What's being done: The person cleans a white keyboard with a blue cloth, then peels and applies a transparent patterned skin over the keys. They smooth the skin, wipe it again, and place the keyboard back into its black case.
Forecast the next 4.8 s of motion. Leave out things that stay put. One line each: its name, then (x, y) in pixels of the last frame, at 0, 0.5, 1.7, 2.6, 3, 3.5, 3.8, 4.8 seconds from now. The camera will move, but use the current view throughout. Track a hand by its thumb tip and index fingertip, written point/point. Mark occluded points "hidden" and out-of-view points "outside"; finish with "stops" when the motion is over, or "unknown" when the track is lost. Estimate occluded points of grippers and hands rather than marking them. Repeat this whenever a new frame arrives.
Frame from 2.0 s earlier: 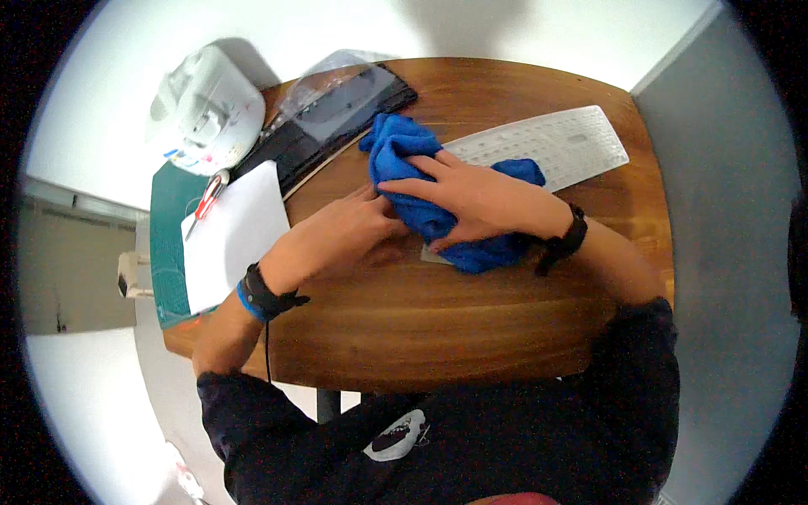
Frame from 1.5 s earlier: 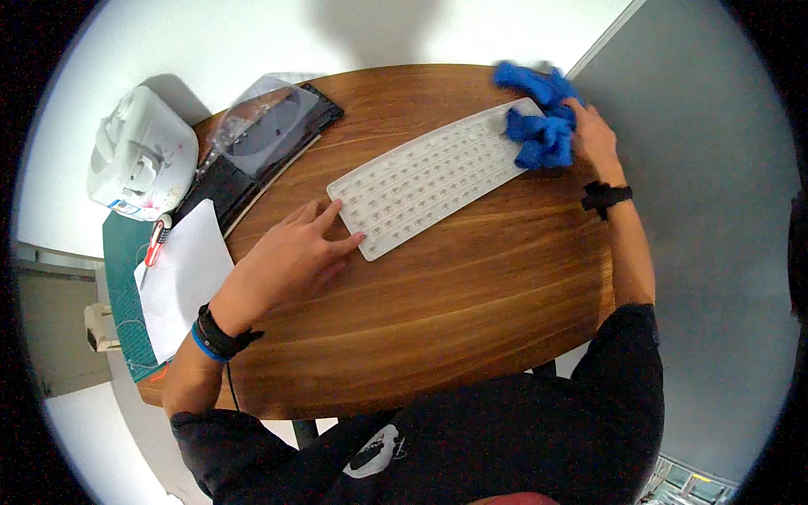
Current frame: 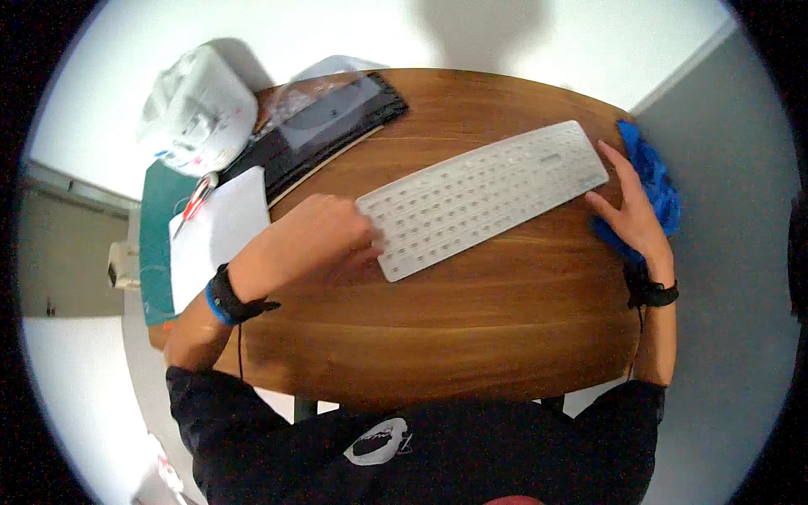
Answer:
white keyboard frame: (486, 197) (462, 241) stops
clear plastic container: (323, 101) (323, 101) (458, 113) (584, 109) stops
black keyboard case: (309, 136) (309, 136) (309, 136) (309, 136) (326, 132) (371, 134) (390, 148) (357, 155)
left hand: (360, 251)/(366, 242) (317, 282)/(326, 265) (396, 141)/(415, 129) (512, 149)/(539, 104) (319, 164)/(331, 100) (361, 176)/(379, 109) (387, 188)/(407, 122) (301, 210)/(302, 161)
right hand: (592, 198)/(600, 147) (576, 254)/(555, 190) (553, 260)/(525, 197) (549, 262)/(521, 199) (552, 263)/(522, 200) (555, 261)/(527, 198) (554, 260)/(526, 198) (446, 188)/(398, 124)

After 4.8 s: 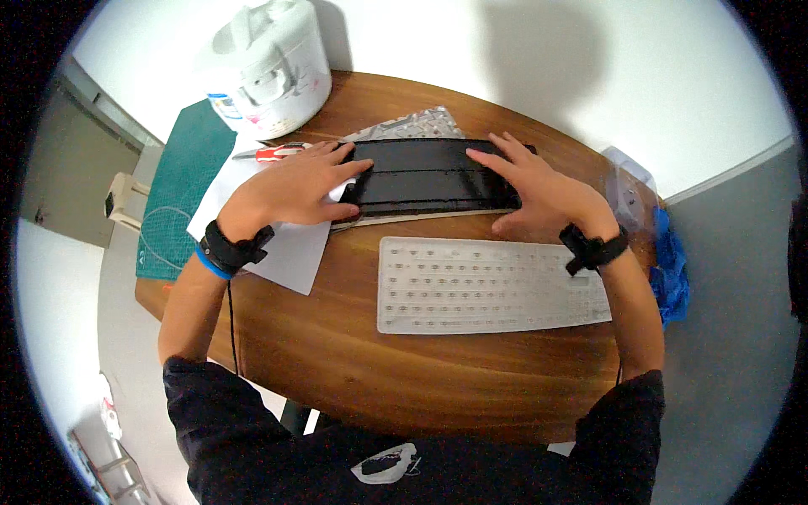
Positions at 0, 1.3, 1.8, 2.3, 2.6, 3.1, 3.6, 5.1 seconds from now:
black keyboard case: (436, 175) (518, 193) (542, 168) (530, 172) (532, 174) (595, 208) stops
patterned keyboard membrane with rubber domes: (398, 129) (398, 129) (398, 129) (398, 129) (398, 129) (387, 160) (382, 174) (402, 151)
transparent sheet with beige edge: hidden (412, 195) (412, 195) (412, 195) (412, 195) (391, 201) (388, 201) (422, 176)
left hand: (352, 210)/(367, 159) (354, 218)/(378, 173) (373, 207)/(379, 160) (366, 221)/(383, 157) (367, 221)/(381, 152) (354, 225)/(373, 154) (350, 228)/(364, 156) (338, 183)/(341, 122)
right hand: (499, 231)/(474, 156) (593, 275)/(600, 207) (584, 249)/(601, 196) (577, 246)/(584, 209) (572, 245)/(581, 207) (452, 188)/(421, 136) (443, 194)/(416, 142) (483, 146)/(484, 129)

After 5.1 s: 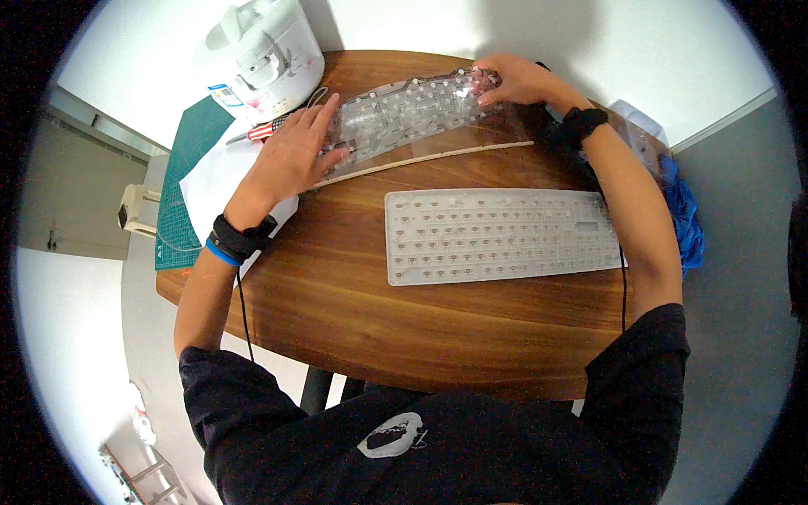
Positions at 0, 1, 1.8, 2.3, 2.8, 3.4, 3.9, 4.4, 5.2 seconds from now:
blue cloth: (683, 215) (683, 215) (683, 215) (683, 215) (683, 215) (683, 215) (683, 215) (673, 229) (640, 129)
patterned keyboard membrane with rubber domes: (401, 116) (403, 111) (393, 139) stops
transparent sheet with beige edge: (419, 136) (419, 136) (412, 140) (396, 147) (398, 148) (398, 135) (442, 177) (432, 171) (456, 165)
left hand: (341, 151)/(337, 94) (354, 130)/(349, 114) (378, 127)/(375, 119) (352, 95)/(360, 116) (343, 151)/(355, 132) (287, 109)/(318, 133) (338, 160)/(367, 146) (319, 169)/(345, 139) (378, 200)/(422, 137)
right hand: (478, 103)/(477, 86) (505, 86)/(510, 63) (476, 144)/(422, 94) (481, 133)/(423, 106) (479, 123)/(438, 87) (469, 126)/(435, 95) (480, 202)/(448, 146) (666, 252)/(683, 220) (648, 178)/(686, 111)

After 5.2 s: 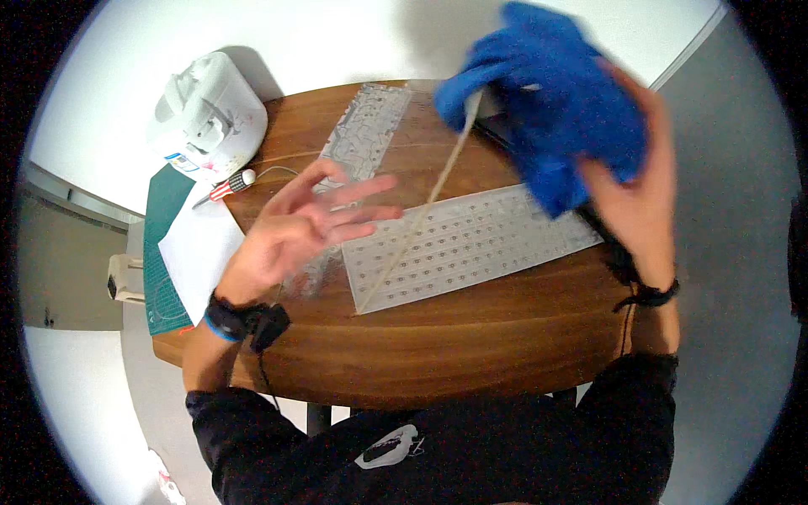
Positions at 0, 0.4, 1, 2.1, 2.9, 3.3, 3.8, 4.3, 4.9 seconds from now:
blue cloth: (552, 104) (406, 149) (430, 97) (430, 151) (405, 155) (449, 96) (426, 137) (413, 182) (422, 249)
transparent sheet with beige edge: (385, 189) (406, 191) (386, 181) (399, 212) (396, 216) (376, 213) (370, 245) (362, 222) (365, 187)
left hand: (319, 239)/(350, 171) (361, 138)/(411, 116) (366, 128)/(405, 117) (377, 270)/(394, 168) (362, 230)/(379, 175) (363, 239)/(375, 123) (318, 160)/(379, 129) (310, 76)/(352, 51) (310, 1)/outside
right hand: (584, 150)/(605, 68) (411, 226)/(428, 89) (446, 160)/(455, 90) (430, 198)/(440, 117) (415, 246)/(402, 191) (449, 132)/(431, 45) (435, 186)/(442, 127) (421, 224)/(406, 181) (400, 275)/(368, 280)

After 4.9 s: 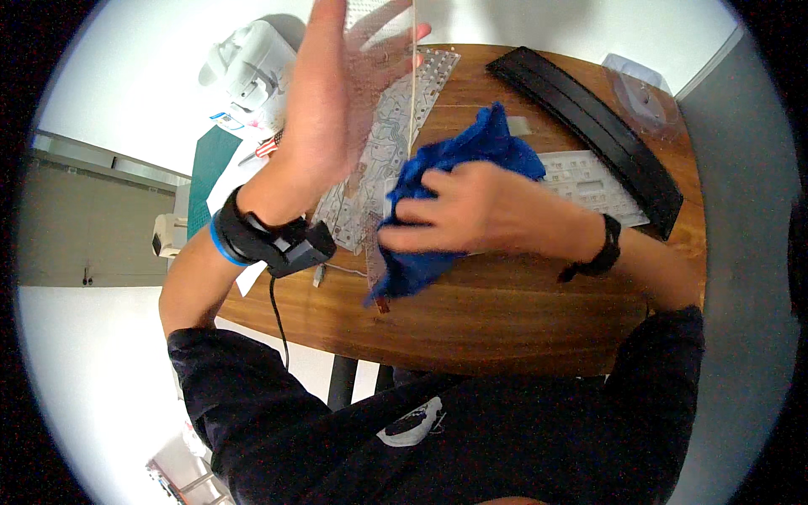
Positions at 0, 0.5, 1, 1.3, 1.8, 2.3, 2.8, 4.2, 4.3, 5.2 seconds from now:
blue cloth: (448, 196) (452, 203) (518, 156) (437, 199) (477, 111) (477, 126) (466, 103) (479, 108) (471, 127) (511, 64)
transparent sheet with beige edge: (385, 126) (426, 110) (381, 118) (454, 105) (421, 133) (412, 158) (404, 144) (422, 107) (425, 102) (431, 86)
left hand: outside (385, 54)/(397, 42) (364, 107)/(383, 76) (409, 107)/(438, 82) (382, 148)/(404, 122) (378, 171)/(387, 131) (369, 167)/(380, 122) (361, 141)/(380, 104) (364, 139)/(383, 103) (343, 148)/(398, 83)
right hand: (430, 226)/(397, 228) (460, 210)/(429, 191) (539, 190)/(501, 137) (442, 201)/(409, 193) (485, 127)/(460, 89) (492, 122)/(464, 94) (478, 100)/(453, 79) (500, 119)/(471, 94) (486, 141)/(452, 123) (537, 78)/(523, 47)

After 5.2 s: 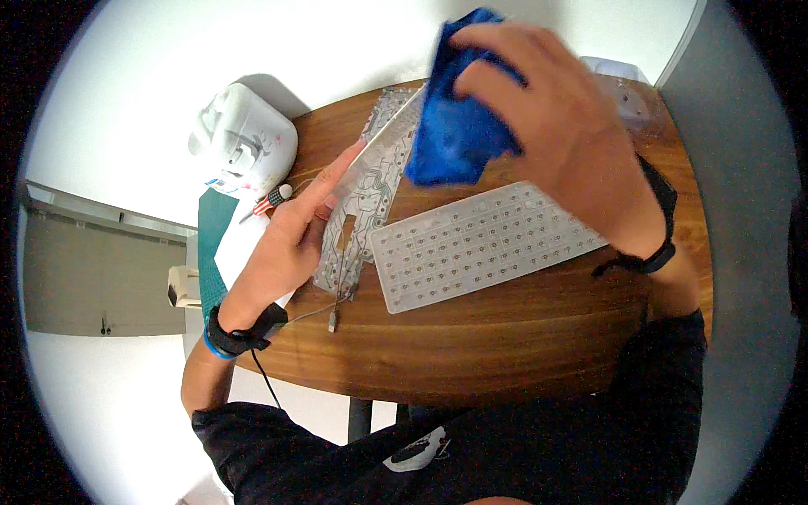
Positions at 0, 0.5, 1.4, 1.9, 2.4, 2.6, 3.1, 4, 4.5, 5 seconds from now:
blue cloth: (465, 107) (437, 165) (438, 187) (384, 218) (455, 158) (515, 126) (464, 174) (496, 163) (463, 203) (463, 211)
transparent sheet with beige edge: (398, 139) (408, 153) (420, 164) (407, 169) (375, 153) (354, 153) (388, 165) (392, 239) (407, 307) (384, 288)
left hand: (325, 210)/(363, 143) (331, 212)/(388, 147) (339, 218)/(350, 194) (320, 229)/(336, 198) (258, 245)/(267, 218) (243, 249)/(248, 226) (315, 219)/(318, 177) (341, 266)/(365, 231) (390, 333)/(410, 338) (342, 291)/(350, 278)
right hand: (496, 114)/(472, 89) (467, 168)/(445, 149) (467, 177)/(447, 160) (394, 213)/(384, 199) (492, 132)/(464, 114) (551, 111)/(527, 80) (493, 150)/(483, 137) (529, 159)/(526, 146) (481, 238)/(478, 230) (483, 234)/(482, 230)

